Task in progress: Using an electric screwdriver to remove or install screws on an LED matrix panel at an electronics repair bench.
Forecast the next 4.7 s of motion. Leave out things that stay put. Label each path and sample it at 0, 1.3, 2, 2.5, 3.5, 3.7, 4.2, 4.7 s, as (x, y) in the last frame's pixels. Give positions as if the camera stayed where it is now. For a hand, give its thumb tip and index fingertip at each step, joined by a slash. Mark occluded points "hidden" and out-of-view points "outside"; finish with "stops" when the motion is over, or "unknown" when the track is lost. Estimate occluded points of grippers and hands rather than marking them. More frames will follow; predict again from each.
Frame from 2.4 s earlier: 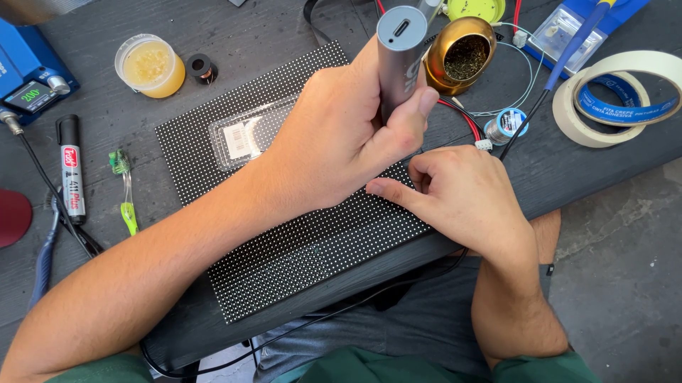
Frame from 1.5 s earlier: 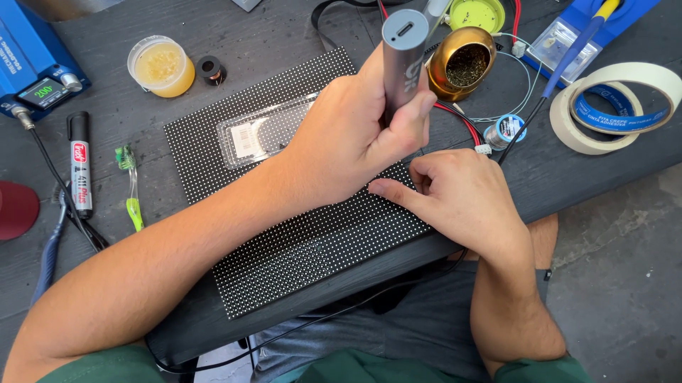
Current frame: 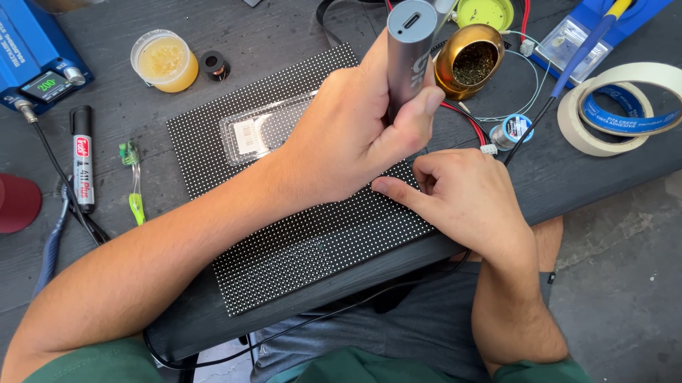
gray electric screwdriver: (405, 81) (389, 73) (379, 75) (385, 76) (388, 74) (390, 74) (323, 101) (329, 97)
left hand: (429, 99)/(422, 77) (410, 98)/(404, 88) (406, 98)/(403, 78) (407, 100)/(409, 69) (410, 98)/(404, 74) (411, 99)/(416, 59) (351, 107)/(346, 127) (352, 116)/(335, 121)

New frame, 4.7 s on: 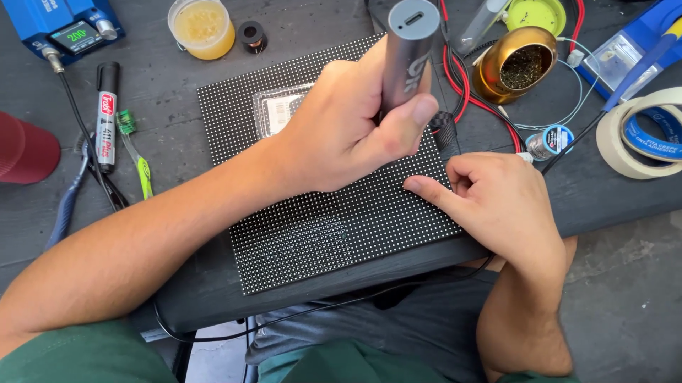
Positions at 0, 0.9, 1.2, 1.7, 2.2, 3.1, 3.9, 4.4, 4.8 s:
gray electric screwdriver: (402, 81) (400, 84) (403, 83) (404, 84) (406, 84) (403, 85) (346, 99) stops
left hand: (425, 104)/(401, 107) (422, 111)/(414, 101) (424, 113)/(418, 97) (424, 113)/(418, 97) (429, 110)/(419, 94) (427, 113)/(414, 102) (370, 121)/(363, 125) stops

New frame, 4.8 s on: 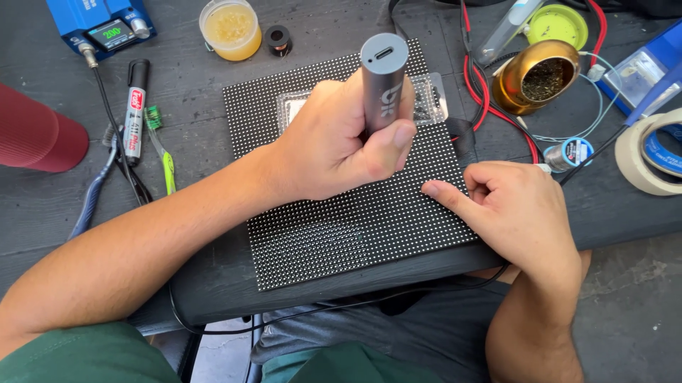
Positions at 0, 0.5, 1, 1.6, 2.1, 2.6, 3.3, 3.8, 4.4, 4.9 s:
gray electric screwdriver: (382, 105) (376, 111) (377, 109) (365, 112) (372, 108) (387, 104) (394, 102) (367, 68) (382, 110) (404, 165)
left hand: (408, 126)/(397, 129) (421, 127)/(411, 170) (419, 124)/(405, 148) (398, 129)/(392, 126) (406, 125)/(402, 125) (414, 126)/(406, 146) (408, 130)/(387, 132) (402, 92)/(395, 104) (406, 132)/(417, 148) (385, 180)/(369, 163)
right hand: (429, 183)/(491, 212) (439, 190)/(500, 215) (451, 193)/(502, 217) (458, 195)/(503, 219) (455, 193)/(501, 217) (427, 184)/(491, 210) (432, 185)/(492, 214) (436, 184)/(472, 197) (421, 188)/(429, 181) (430, 134)/(434, 128)

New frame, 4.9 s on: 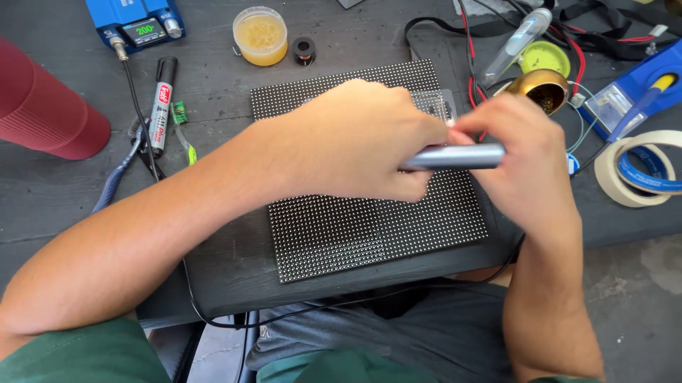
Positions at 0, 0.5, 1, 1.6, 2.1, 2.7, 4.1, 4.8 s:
gray electric screwdriver: (437, 159) (393, 166) (394, 176) (399, 174) (392, 104) (438, 159) (425, 112) (417, 73)
left hand: (419, 171)/(403, 156) (369, 171)/(366, 168) (369, 180)/(369, 168) (381, 184)/(371, 161) (382, 116)/(362, 100) (416, 167)/(408, 155) (415, 120)/(403, 103) (441, 88)/(436, 64)
right hand: (451, 136)/(454, 132) (480, 151)/(477, 150) (494, 157)/(490, 163) (494, 157)/(489, 162) (471, 157)/(472, 156) (483, 138)/(484, 137) (487, 168)/(481, 163) (468, 170)/(471, 164)

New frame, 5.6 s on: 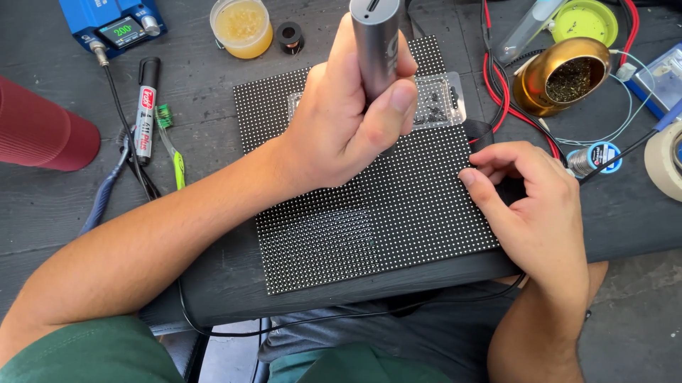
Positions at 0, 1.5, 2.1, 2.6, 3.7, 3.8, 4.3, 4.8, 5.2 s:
gray electric screwdriver: (379, 68) (367, 85) (360, 84) (381, 74) (411, 67) (410, 67) (408, 67) (411, 64) (449, 71)
left hand: (405, 84)/(405, 67) (397, 109)/(403, 143) (392, 92)/(389, 84) (411, 102)/(406, 130) (441, 91)/(437, 94) (441, 89)/(437, 92) (438, 88)/(434, 89) (441, 90)/(439, 91) (467, 102)/(461, 97)
right hand: (466, 172)/(473, 165) (484, 179)/(493, 173) (486, 177)/(493, 175) (471, 178)/(472, 173) (469, 171)/(475, 164) (469, 172)/(475, 165) stops

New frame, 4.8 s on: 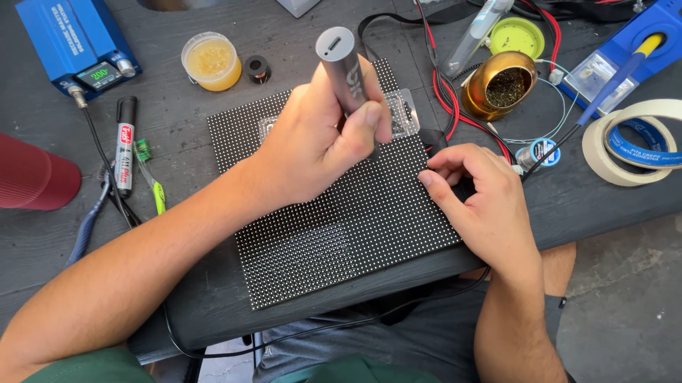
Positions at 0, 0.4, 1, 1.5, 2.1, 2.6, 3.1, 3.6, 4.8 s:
gray electric screwdriver: (351, 88) (383, 91) (403, 75) (403, 71) (404, 72) (411, 61) (415, 65) (414, 69) (420, 73)
left hand: (377, 108)/(379, 108) (401, 116)/(398, 112) (414, 113)/(395, 119) (414, 101)/(379, 98) (413, 102)/(381, 100) (436, 80)/(414, 94) (439, 83)/(418, 91) (436, 93)/(413, 100) (433, 101)/(416, 104)

